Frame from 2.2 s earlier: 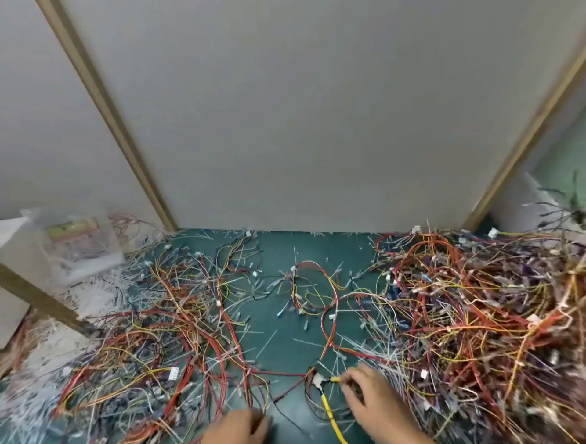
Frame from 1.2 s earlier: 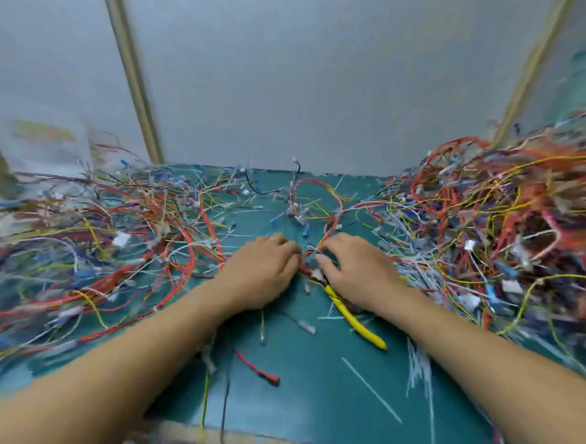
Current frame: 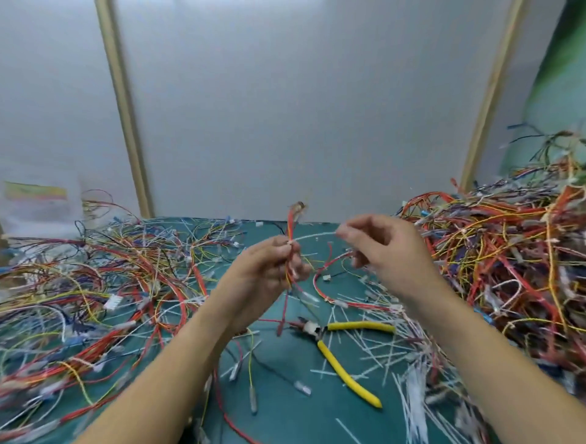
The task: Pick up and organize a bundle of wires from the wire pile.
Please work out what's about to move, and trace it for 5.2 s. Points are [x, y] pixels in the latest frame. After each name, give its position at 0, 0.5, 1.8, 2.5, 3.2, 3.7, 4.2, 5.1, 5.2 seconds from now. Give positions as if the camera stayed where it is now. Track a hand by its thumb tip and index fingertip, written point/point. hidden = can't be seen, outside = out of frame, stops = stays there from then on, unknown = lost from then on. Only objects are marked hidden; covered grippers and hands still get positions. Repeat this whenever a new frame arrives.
red and yellow wire bundle with zip ties: [290, 240] [314, 261] [322, 272] [329, 275] [307, 289] [324, 276] [320, 276] [314, 283] [311, 285]
left hand: [293, 251]/[301, 248] [309, 284]/[306, 284] [321, 297]/[321, 308] [322, 302]/[320, 314] [296, 249]/[322, 256] [323, 275]/[323, 290] [325, 282]/[326, 290] [310, 267]/[322, 274] [293, 257]/[308, 261]
right hand: [341, 228]/[339, 236] [338, 272]/[317, 305] [326, 298]/[331, 316] [330, 302]/[321, 324] [323, 322]/[341, 328] [341, 271]/[334, 293] [333, 274]/[333, 302] [328, 288]/[334, 316] [324, 292]/[332, 319]

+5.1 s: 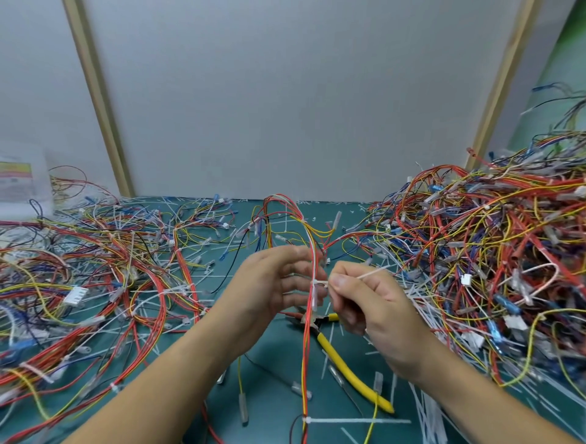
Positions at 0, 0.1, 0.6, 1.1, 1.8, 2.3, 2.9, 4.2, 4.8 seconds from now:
red and yellow wire bundle with zip ties: [314, 270] [311, 272] [300, 266] [317, 277] [312, 279] [334, 281] [329, 303] [359, 289] [324, 298]
left hand: [310, 252]/[325, 260] [290, 240]/[307, 245] [304, 247]/[297, 248] [329, 279]/[319, 266] [323, 285]/[316, 273] [275, 226]/[298, 236] [329, 274]/[333, 247] [312, 240]/[311, 245] [322, 254]/[319, 266]
right hand: [332, 277]/[340, 311] [328, 283]/[338, 314] [359, 253]/[358, 288] [334, 267]/[338, 306] [331, 273]/[343, 313] [348, 262]/[356, 298] [367, 234]/[332, 274] [348, 261]/[344, 243] [343, 253]/[337, 255]

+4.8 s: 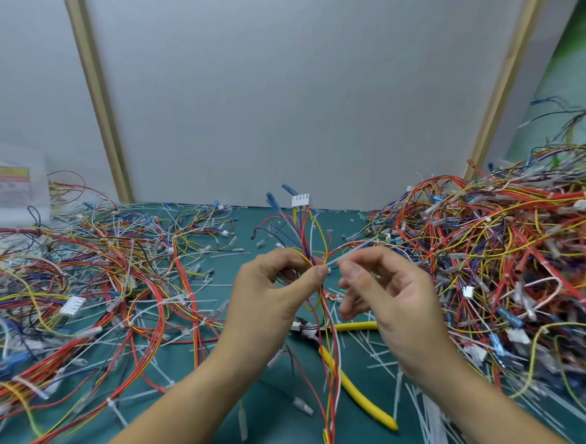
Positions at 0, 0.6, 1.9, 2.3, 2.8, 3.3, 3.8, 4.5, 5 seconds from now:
red and yellow wire bundle with zip ties: [327, 311] [331, 318] [338, 325] [333, 326] [342, 359] [341, 353] [350, 362] [332, 359] [341, 364]
left hand: [324, 266]/[322, 278] [335, 276]/[318, 296] [343, 316]/[333, 318] [269, 231]/[280, 252] [293, 240]/[312, 240] [243, 222]/[259, 217] [359, 339]/[347, 344] [320, 245]/[330, 280] [278, 243]/[291, 250]
right hand: [346, 266]/[340, 267] [344, 269]/[343, 275] [381, 246]/[348, 243] [360, 263]/[346, 247] [333, 310]/[293, 299] [337, 304]/[304, 306] [357, 256]/[327, 283] [312, 304]/[310, 308] [336, 300]/[334, 317]

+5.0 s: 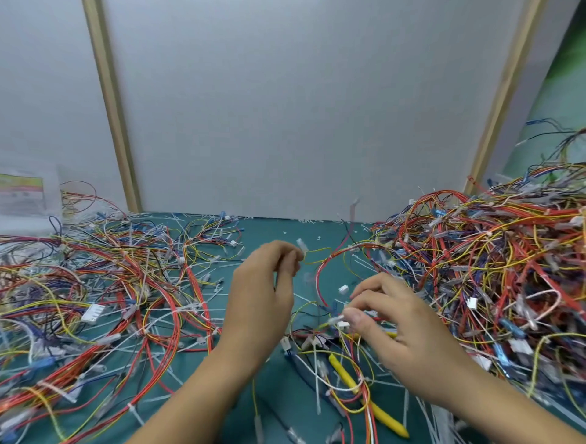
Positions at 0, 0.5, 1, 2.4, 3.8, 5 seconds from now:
red and yellow wire bundle with zip ties: [353, 371] [354, 365] [350, 354] [341, 358] [343, 367] [381, 325]
left hand: [291, 254]/[303, 260] [324, 314]/[339, 314] [276, 243]/[282, 226] [332, 298]/[334, 305] [333, 303]/[314, 313] [267, 262]/[296, 261]
right hand: [347, 309]/[344, 326] [335, 268]/[334, 281] [327, 254]/[315, 263] [307, 242]/[302, 250] [347, 202]/[342, 212] [390, 272]/[361, 276]

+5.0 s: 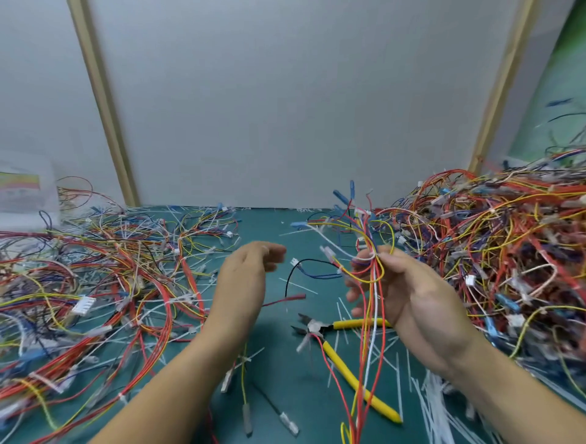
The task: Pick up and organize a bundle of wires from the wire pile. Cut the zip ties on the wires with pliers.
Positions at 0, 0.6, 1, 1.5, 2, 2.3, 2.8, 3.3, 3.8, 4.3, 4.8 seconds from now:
red and yellow wire bundle with zip ties: [374, 311] [437, 274] [330, 254] [289, 269] [276, 177] [217, 215] [191, 243] [250, 224] [270, 250] [268, 236] [247, 225]
yellow-handled cutting pliers: [346, 352] [346, 352] [346, 352] [346, 352] [346, 352] [344, 353] [370, 319] [362, 263] [385, 259] [383, 247] [355, 290]
left hand: [258, 251]/[288, 249] [276, 234]/[292, 232] [358, 301]/[372, 306] [303, 243]/[307, 249] [316, 258]/[332, 268] [301, 264]/[295, 243] [232, 240]/[232, 234] [303, 253]/[309, 265] [331, 289]/[332, 301] [318, 262]/[319, 264] [297, 246]/[302, 226]
right hand: [382, 256]/[353, 262] [409, 149]/[383, 156] [334, 139]/[315, 146] [298, 333]/[295, 366] [322, 196]/[310, 212] [327, 371]/[337, 315] [372, 323]/[363, 318] [330, 266]/[333, 271] [348, 279]/[361, 268] [352, 251]/[358, 256] [359, 289]/[353, 313]

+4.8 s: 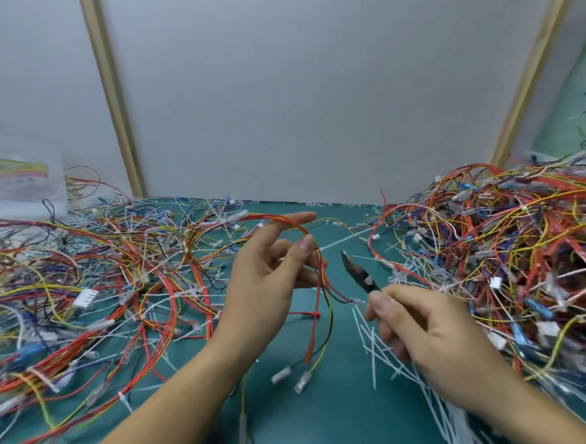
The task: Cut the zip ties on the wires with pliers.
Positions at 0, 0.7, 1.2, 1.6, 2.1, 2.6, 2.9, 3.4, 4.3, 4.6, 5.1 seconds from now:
red and yellow wire bundle with zip ties: [256, 217] [268, 220] [271, 222] [273, 222] [341, 245] [353, 273] [351, 278] [354, 280] [337, 260] stops
yellow-handled cutting pliers: [374, 291] [378, 305] [373, 303] [391, 314] [419, 281] [418, 288] [434, 282] [437, 282] [414, 294] [397, 299] [395, 299]
left hand: [309, 241]/[315, 220] [323, 248]/[331, 224] [328, 250]/[335, 228] [329, 250]/[336, 228] [356, 349]/[364, 348] [359, 263]/[358, 276] [363, 285]/[357, 301] [375, 305]/[369, 297] [345, 273]/[342, 229] [345, 273]/[342, 227] [348, 272]/[341, 222]
right hand: [379, 290]/[368, 315] [374, 296]/[363, 323] [376, 300]/[362, 323] [382, 291]/[380, 338] [373, 297]/[374, 291] [367, 304]/[368, 309] [385, 292]/[381, 297] [386, 290]/[393, 304] [393, 276]/[376, 307] [379, 297]/[379, 325] [377, 300]/[383, 328]

